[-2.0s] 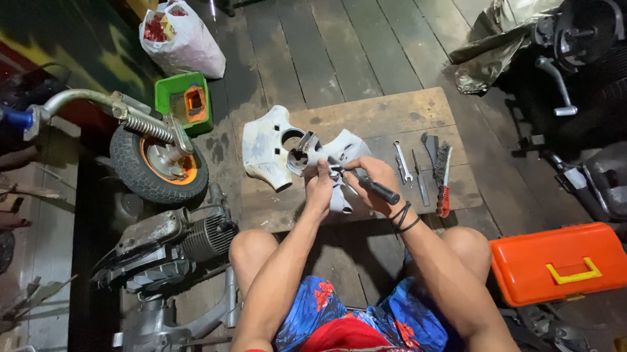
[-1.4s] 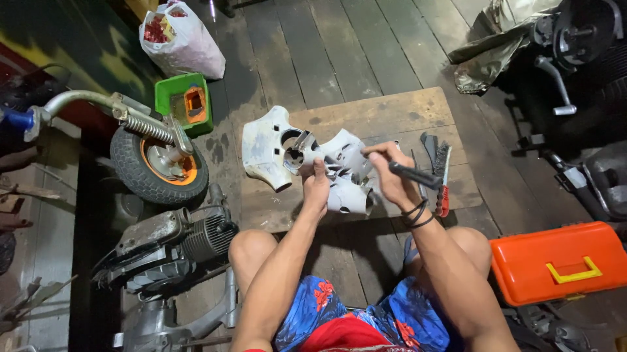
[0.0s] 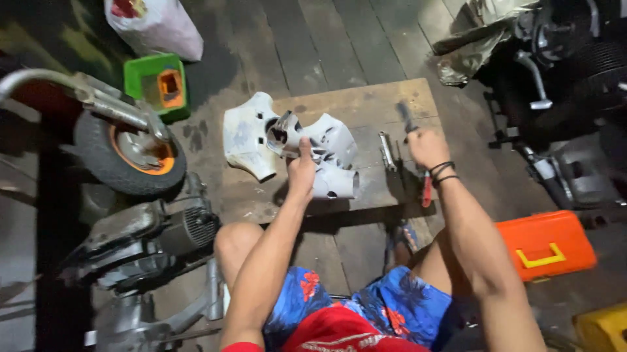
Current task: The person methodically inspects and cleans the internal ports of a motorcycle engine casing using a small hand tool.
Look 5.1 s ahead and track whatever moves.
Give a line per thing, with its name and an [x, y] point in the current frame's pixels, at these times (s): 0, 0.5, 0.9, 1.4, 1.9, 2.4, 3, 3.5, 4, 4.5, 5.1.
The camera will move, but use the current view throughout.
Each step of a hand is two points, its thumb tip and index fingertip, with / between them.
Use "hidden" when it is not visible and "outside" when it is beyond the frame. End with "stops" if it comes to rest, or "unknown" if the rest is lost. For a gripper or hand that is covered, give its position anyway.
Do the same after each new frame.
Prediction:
grey metal casing with tubular ports: [321, 154] [332, 149] [333, 155] [335, 154] [346, 144] [342, 139] [336, 154] stops
black-handled screwdriver: [407, 119] [371, 162] [371, 182] stops
small metal wrench: [383, 157] [383, 157] [386, 156] [388, 155] [395, 110] [371, 110] [333, 120] [326, 122] [322, 125] [323, 132] [327, 133]
left hand: [306, 138]/[318, 161] [322, 124]/[333, 150] [316, 137]/[332, 162] [323, 134]/[330, 160] [334, 126]/[340, 152] [346, 113]/[321, 123] [336, 128]/[322, 124] [330, 129]/[320, 131] [330, 131]/[319, 131] [331, 133]/[321, 129] [335, 135]/[320, 129]
right hand: [411, 135]/[414, 143] [388, 186]/[395, 184] [396, 175]/[398, 167] [399, 165]/[401, 162] [397, 123]/[404, 111] [381, 133]/[380, 126] [349, 141]/[352, 137] [345, 142]/[353, 146] stops

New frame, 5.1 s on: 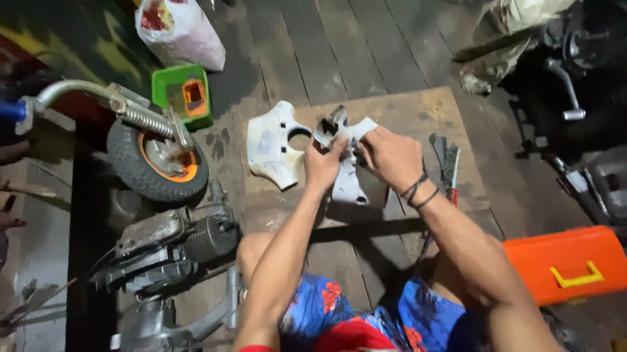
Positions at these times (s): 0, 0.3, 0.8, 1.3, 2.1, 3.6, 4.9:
small metal wrench: [359, 150] [359, 153] [357, 152] [357, 152] [363, 145] [361, 153] [373, 147]
left hand: [350, 139]/[334, 133] [343, 138]/[336, 137] [343, 135]/[333, 137] [345, 136]/[333, 134] [338, 135]/[322, 134] [330, 137]/[309, 132] [331, 137]/[313, 134]
right hand: [363, 144]/[369, 146] [365, 154]/[374, 157] [363, 148]/[373, 151] [364, 147]/[368, 148] [369, 143]/[380, 146] [370, 150]/[378, 150] [385, 146]/[391, 145]

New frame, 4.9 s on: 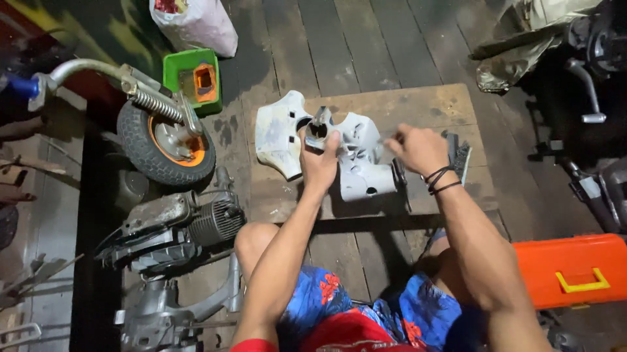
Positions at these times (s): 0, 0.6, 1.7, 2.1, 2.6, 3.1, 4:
grey metal casing with tubular ports: [354, 154] [353, 153] [361, 156] [362, 155] [352, 155] [346, 156] [342, 149]
small metal wrench: [381, 143] [387, 133] [394, 162] [385, 163] [375, 170] [374, 171] [357, 157]
left hand: [340, 132]/[321, 128] [334, 130]/[316, 127] [345, 141]/[323, 125] [343, 139]/[325, 125] [336, 126]/[318, 118] [332, 115]/[320, 123] [325, 116]/[313, 121]
right hand: [393, 143]/[400, 142] [390, 132]/[397, 135] [405, 160]/[403, 161] [392, 169]/[395, 163] [385, 171]/[391, 170] [382, 171]/[389, 172] [366, 165]/[379, 165]

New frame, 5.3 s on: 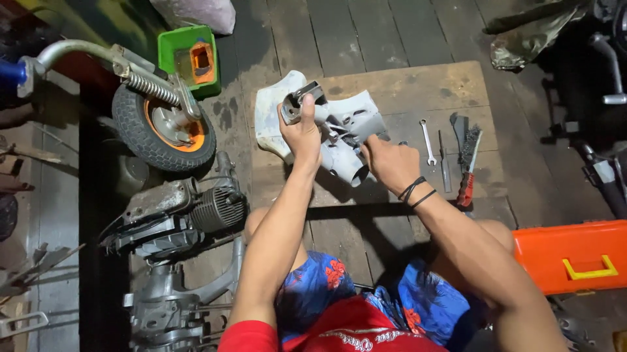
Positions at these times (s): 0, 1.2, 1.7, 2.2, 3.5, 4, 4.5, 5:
right hand: [365, 147]/[374, 150] [360, 150]/[370, 154] [362, 147]/[369, 145] [357, 150]/[370, 143] [367, 139]/[373, 135] [364, 142]/[373, 137] [363, 144]/[370, 133] [362, 137]/[373, 145]

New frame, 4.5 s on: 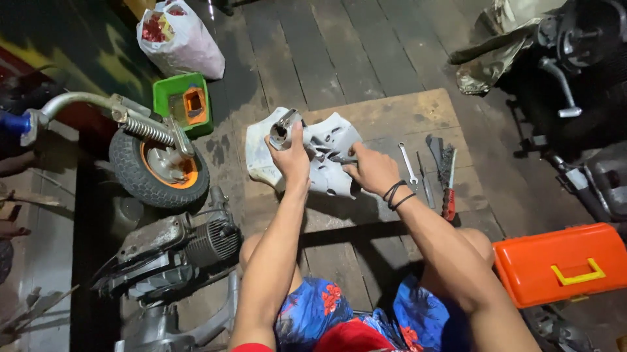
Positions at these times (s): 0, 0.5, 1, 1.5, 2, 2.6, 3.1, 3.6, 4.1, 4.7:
left hand: [298, 118]/[284, 128] [297, 122]/[282, 131] [294, 121]/[281, 130] [294, 119]/[279, 127] [294, 123]/[278, 127] [309, 129]/[285, 131] [310, 129]/[287, 131] [306, 129]/[286, 132] [299, 123]/[283, 128] [305, 126]/[285, 130]

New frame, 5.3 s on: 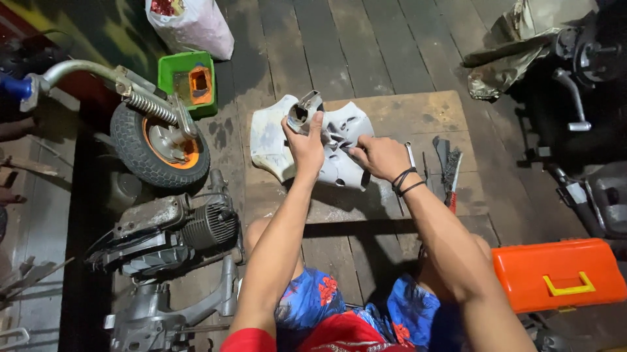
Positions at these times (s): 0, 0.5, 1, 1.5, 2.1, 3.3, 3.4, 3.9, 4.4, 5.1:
left hand: [323, 112]/[300, 114] [323, 111]/[300, 113] [322, 113]/[301, 116] [321, 113]/[299, 116] [322, 114]/[302, 117] [305, 107]/[291, 116] [305, 107]/[291, 117] stops
right hand: [355, 150]/[365, 152] [358, 153]/[365, 150] [356, 155]/[362, 152] [359, 157]/[367, 153] [359, 152]/[364, 165] [355, 151]/[362, 149] [354, 149]/[362, 150] [355, 150]/[365, 147] [357, 150]/[361, 145] [353, 153]/[359, 154]

